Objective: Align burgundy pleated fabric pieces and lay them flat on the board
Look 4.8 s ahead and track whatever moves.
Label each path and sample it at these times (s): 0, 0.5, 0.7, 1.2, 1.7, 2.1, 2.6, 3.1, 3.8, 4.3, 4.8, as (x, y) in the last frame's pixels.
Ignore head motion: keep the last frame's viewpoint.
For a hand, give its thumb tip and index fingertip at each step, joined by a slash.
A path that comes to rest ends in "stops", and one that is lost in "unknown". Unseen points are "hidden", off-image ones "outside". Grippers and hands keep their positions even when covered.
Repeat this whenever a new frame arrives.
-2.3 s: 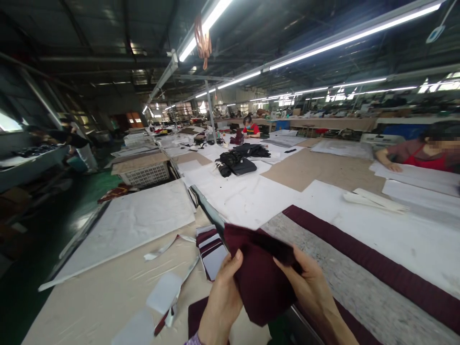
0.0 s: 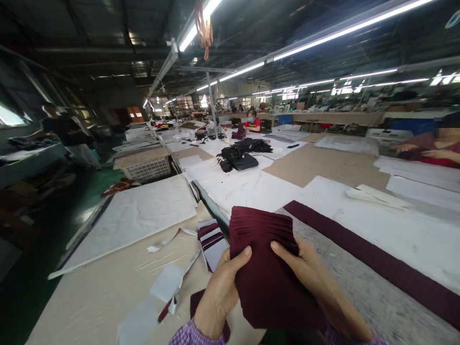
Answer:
stack of burgundy fabric pieces: (267, 266) (264, 270) (265, 273) (260, 260) (261, 262) (261, 262) (259, 269) (257, 270) (254, 255) (249, 262) (246, 258)
left hand: (250, 247)/(252, 240) (245, 251)/(247, 238) (246, 255)/(246, 246) (241, 245)/(244, 238) (224, 235)/(246, 232) (249, 254)/(245, 238) (249, 263)/(248, 244) (250, 265)/(250, 247) (244, 251)/(240, 234) (241, 252)/(238, 238) (237, 251)/(235, 239)
right hand: (270, 240)/(267, 240) (290, 248)/(288, 241) (289, 250)/(285, 239) (276, 254)/(267, 243) (272, 250)/(266, 239) (271, 253)/(265, 240) (268, 253)/(268, 239) (267, 257)/(270, 250) (267, 251)/(259, 242) (269, 248)/(268, 230) (266, 249)/(259, 236)

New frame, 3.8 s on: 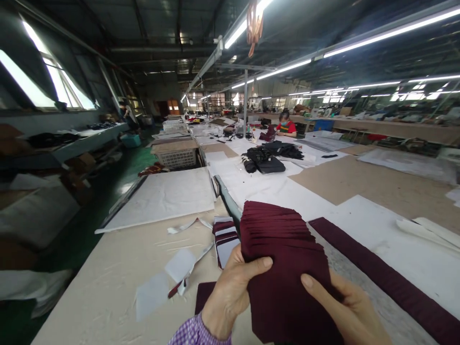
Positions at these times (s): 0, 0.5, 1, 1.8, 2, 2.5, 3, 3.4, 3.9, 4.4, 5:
stack of burgundy fabric pieces: (286, 270) (280, 276) (276, 271) (278, 275) (276, 281) (274, 276) (273, 278) (272, 282) (274, 285) (276, 294) (274, 288)
left hand: (276, 263)/(272, 243) (273, 263)/(269, 247) (269, 261)/(266, 247) (268, 261)/(265, 246) (269, 265)/(266, 249) (267, 263)/(265, 247) (266, 263)/(261, 246) (265, 268)/(262, 250) (269, 272)/(264, 251) (275, 279)/(272, 259) (275, 278)/(275, 261)
right hand: (303, 270)/(289, 257) (306, 268)/(303, 247) (301, 268)/(291, 250) (292, 264)/(288, 249) (298, 263)/(298, 244) (289, 267)/(279, 252) (286, 266)/(280, 253) (294, 266)/(287, 246) (288, 262)/(283, 244) (295, 267)/(294, 251) (285, 269)/(289, 260)

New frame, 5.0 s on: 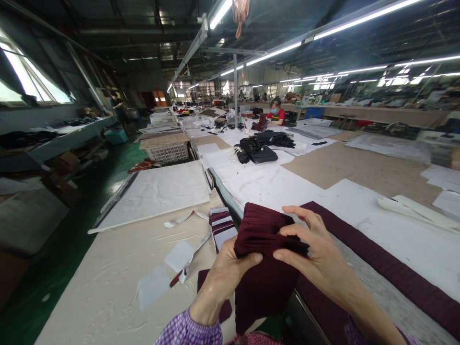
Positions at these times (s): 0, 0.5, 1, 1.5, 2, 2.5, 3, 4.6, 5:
stack of burgundy fabric pieces: (266, 264) (265, 255) (275, 255) (290, 265) (288, 268) (289, 236) (281, 237) (272, 228) (272, 228)
small stack of burgundy fabric pieces: hidden hidden hidden hidden hidden (313, 279) (333, 257) (295, 225) (295, 225)
left hand: (266, 255)/(267, 240) (263, 241)/(256, 233) (275, 246)/(267, 239) (290, 255)/(277, 238) (265, 239)/(279, 240) (286, 240)/(289, 241) (285, 229)/(281, 226) (280, 227)/(281, 220) (280, 227)/(282, 219)
right hand: (276, 247)/(280, 238) (285, 250)/(288, 251) (303, 260)/(294, 262) (307, 270)/(312, 278) (306, 267)/(309, 274) (322, 266)/(317, 268) (341, 243)/(340, 244) (293, 214)/(294, 214) (292, 215)/(294, 215)

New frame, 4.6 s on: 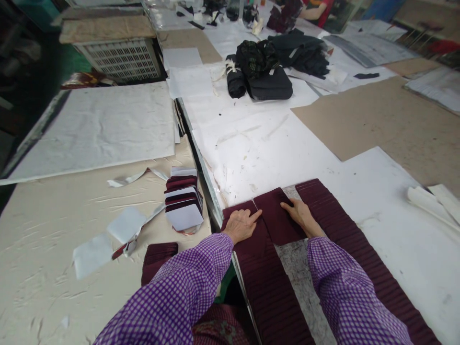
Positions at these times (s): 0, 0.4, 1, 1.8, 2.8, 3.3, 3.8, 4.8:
right hand: (281, 201)/(283, 200) (280, 202)/(282, 201) (275, 208)/(274, 202) (266, 209)/(265, 201) (269, 216)/(269, 208) (268, 221)/(267, 214) (269, 223)/(269, 216) (270, 194)/(278, 184)

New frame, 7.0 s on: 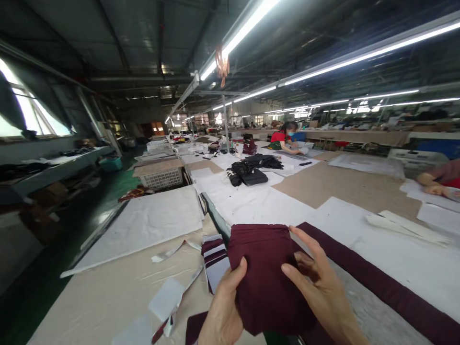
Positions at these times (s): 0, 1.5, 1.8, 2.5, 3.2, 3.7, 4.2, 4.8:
stack of burgundy fabric pieces: (264, 276) (267, 276) (264, 285) (255, 276) (254, 283) (247, 279) (248, 280) (251, 281)
left hand: (249, 259)/(259, 250) (211, 257)/(236, 251) (223, 257)/(249, 251) (220, 260)/(240, 250) (246, 276)/(249, 267) (233, 270)/(233, 265) (237, 275)/(237, 261) (247, 275)/(251, 260)
right hand: (283, 260)/(289, 231) (297, 267)/(293, 254) (271, 278)/(267, 274) (262, 266)/(258, 249) (253, 264)/(254, 257) (261, 266)/(268, 283) (262, 269)/(270, 282) (250, 265)/(249, 255)

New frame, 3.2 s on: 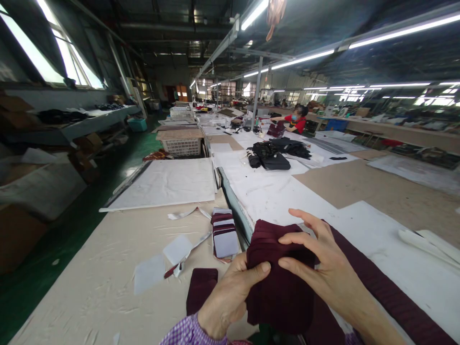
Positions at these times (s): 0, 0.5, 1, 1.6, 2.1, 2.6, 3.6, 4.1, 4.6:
stack of burgundy fabric pieces: (280, 272) (273, 267) (273, 267) (278, 270) (273, 261) (271, 247) (276, 263) (292, 275) (281, 265)
left hand: (274, 264)/(276, 255) (258, 253)/(259, 248) (262, 259)/(263, 245) (275, 263)/(279, 248) (268, 254)/(268, 245) (264, 243)/(254, 231) (264, 249)/(263, 233) (289, 269)/(291, 255) (274, 250)/(270, 241)
right hand: (282, 254)/(283, 246) (291, 258)/(294, 276) (291, 261)/(297, 276) (279, 253)/(280, 243) (282, 258)/(283, 237) (304, 256)/(298, 256) (296, 265)/(292, 272) (290, 259)/(294, 251) (310, 267)/(302, 272)

